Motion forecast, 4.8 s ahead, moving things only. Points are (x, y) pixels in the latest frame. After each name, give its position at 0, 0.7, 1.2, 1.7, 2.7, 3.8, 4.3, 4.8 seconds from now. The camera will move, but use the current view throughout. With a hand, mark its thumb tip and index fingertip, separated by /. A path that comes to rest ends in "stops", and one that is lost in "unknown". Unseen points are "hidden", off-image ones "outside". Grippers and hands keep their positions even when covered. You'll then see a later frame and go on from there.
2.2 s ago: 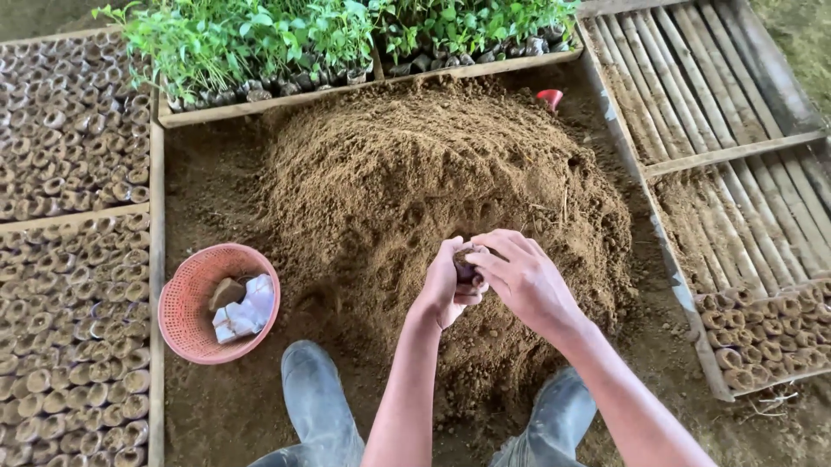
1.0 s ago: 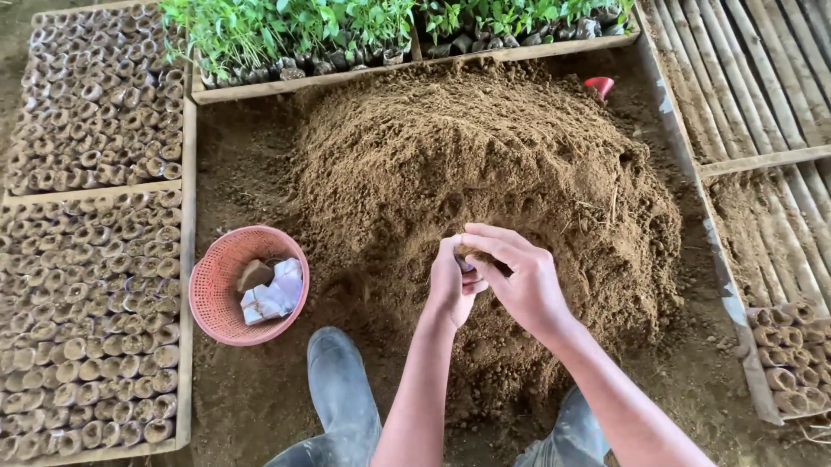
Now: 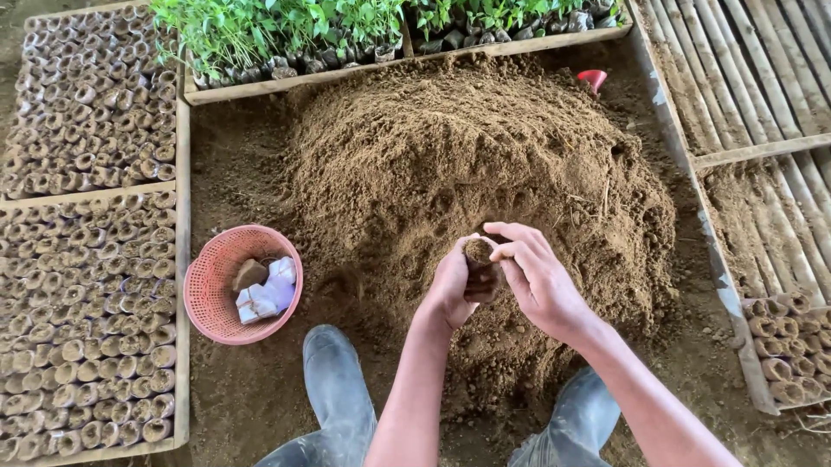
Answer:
small soil-filled plastic seedling bag: (478, 254) (477, 259) (469, 261) (454, 250) (476, 267) (476, 264) (470, 263) (445, 253)
left hand: (482, 225)/(482, 254) (470, 228)/(488, 247) (462, 225)/(484, 250) (456, 231)/(464, 249) (484, 240)/(474, 273) (478, 239)/(475, 267) (466, 241)/(481, 261) (441, 236)/(454, 248)
right hand: (505, 262)/(495, 265) (520, 262)/(481, 244) (502, 273)/(464, 252) (484, 288)/(474, 281) (496, 275)/(487, 266) (496, 275)/(495, 264) (503, 274)/(464, 253) (490, 267)/(483, 240)

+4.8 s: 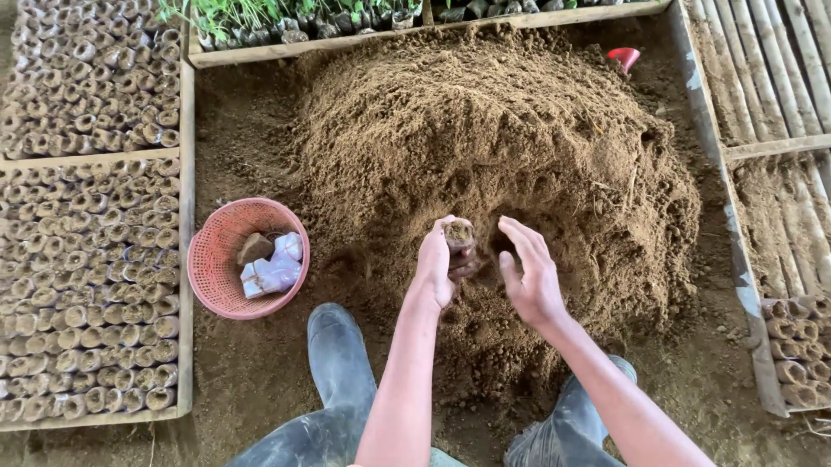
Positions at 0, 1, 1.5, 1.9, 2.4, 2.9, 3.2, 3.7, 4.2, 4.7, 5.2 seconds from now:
right hand: (505, 254)/(499, 225) (502, 252)/(488, 220) (493, 259)/(469, 229) (505, 250)/(489, 217) (501, 253)/(499, 245) (485, 250)/(487, 214) (469, 263)/(467, 229) (469, 261)/(468, 226) (489, 270)/(487, 250) (491, 240)/(476, 215) (489, 262)/(463, 230)

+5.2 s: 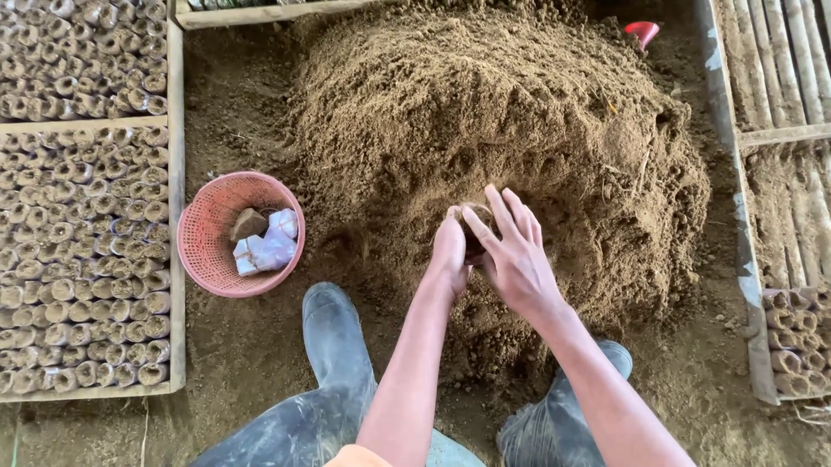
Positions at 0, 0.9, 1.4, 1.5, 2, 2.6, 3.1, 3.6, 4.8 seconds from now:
small soil-filled plastic seedling bag: (475, 227) (469, 226) (470, 227) (470, 228) (472, 225) (467, 239) (507, 212) (777, 155) outside
left hand: (463, 206)/(477, 217) (463, 199)/(478, 215) (469, 198)/(485, 215) (466, 203)/(488, 215) (450, 198)/(481, 208) (424, 199)/(482, 203) (440, 204)/(477, 211) (480, 252)/(467, 222) (483, 252)/(444, 217)
right hand: (491, 246)/(466, 212) (492, 241)/(468, 210) (490, 242)/(471, 212) (491, 242)/(470, 213) (478, 242)/(478, 198) (461, 257)/(458, 227) (485, 236)/(500, 224) (711, 190)/(725, 165) outside

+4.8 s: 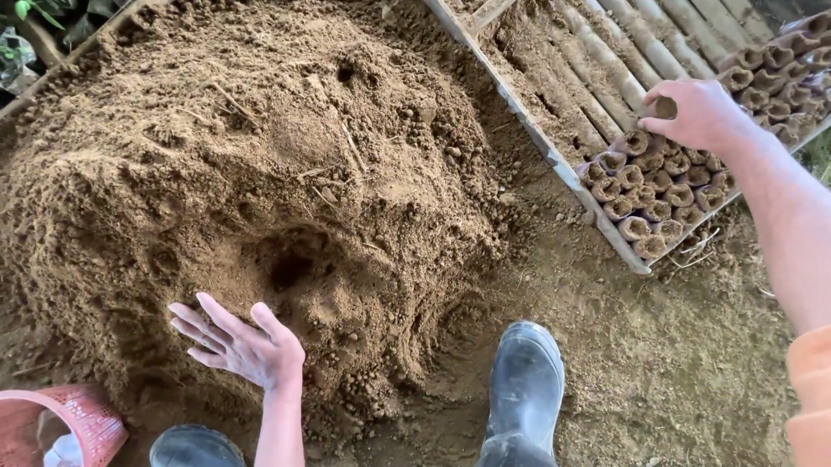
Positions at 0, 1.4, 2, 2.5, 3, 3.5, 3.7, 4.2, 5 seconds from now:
small soil-filled plastic seedling bag: (663, 110) (649, 126) hidden hidden hidden hidden hidden hidden hidden
left hand: (252, 306)/(194, 295) (246, 309)/(195, 295) (232, 315)/(228, 293) (116, 381)/(119, 352) (209, 352)/(221, 321) (93, 372)/(126, 344) (67, 399)/(79, 378) (85, 429)/(83, 419) outside/(7, 449)
right hand: (643, 126)/(645, 111) (646, 135)/(620, 127) (401, 274)/(375, 247) (338, 337)/(312, 261) (266, 339)/(271, 264) (322, 289)/(277, 270) (326, 276)/(283, 262) (304, 280)/(272, 260) (297, 277)/(271, 263)

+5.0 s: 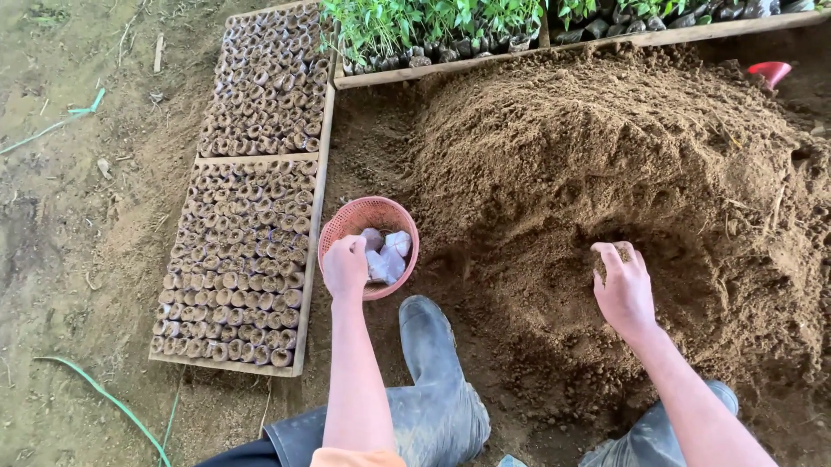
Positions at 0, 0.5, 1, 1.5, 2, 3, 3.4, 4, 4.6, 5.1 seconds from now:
small clear plastic seedling bag: (370, 240) (370, 237) (524, 250) (603, 251) (674, 252) (650, 252) (608, 254) (606, 258) (611, 255) (616, 258)
left hand: (361, 241)/(362, 242) (369, 237)/(377, 240) (528, 241)/(529, 252) (602, 234)/(605, 249) (671, 264)/(668, 243) (640, 224)/(638, 218) (612, 256)/(607, 227) (609, 252)/(606, 229) (610, 243)/(599, 219) (620, 246)/(607, 219)
right hand: (599, 273)/(595, 250) (599, 276)/(595, 247) (591, 262)/(596, 234) (618, 251)/(614, 252) (688, 263)/(673, 267) (668, 268)/(657, 270) (613, 266)/(609, 270) (613, 266)/(614, 260) (620, 271)/(617, 277) (627, 270)/(623, 275)

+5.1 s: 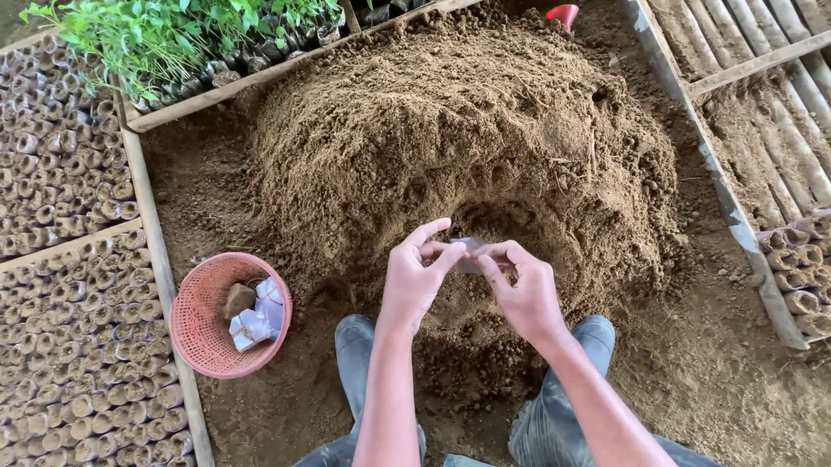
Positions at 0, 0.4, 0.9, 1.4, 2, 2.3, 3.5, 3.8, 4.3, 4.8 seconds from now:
small clear plastic seedling bag: (469, 254) (471, 259) (474, 263) (473, 263) (428, 239) (428, 230) hidden hidden hidden hidden
left hand: (464, 247)/(449, 218) (467, 250)/(452, 218) (464, 250)/(453, 221) (487, 265)/(476, 229) (411, 228)/(383, 196) (416, 220)/(386, 178) (454, 280)/(456, 274) (450, 292)/(452, 287) (467, 290)/(469, 278) (461, 296)/(461, 292)
right hand: (483, 262)/(483, 265) (474, 269)/(473, 273) (493, 254)/(480, 252) (475, 274)/(474, 254) (434, 293)/(470, 227) (480, 266)/(466, 238) (455, 310)/(463, 237) (489, 263)/(471, 233) (478, 288)/(450, 256) (490, 280)/(482, 243)

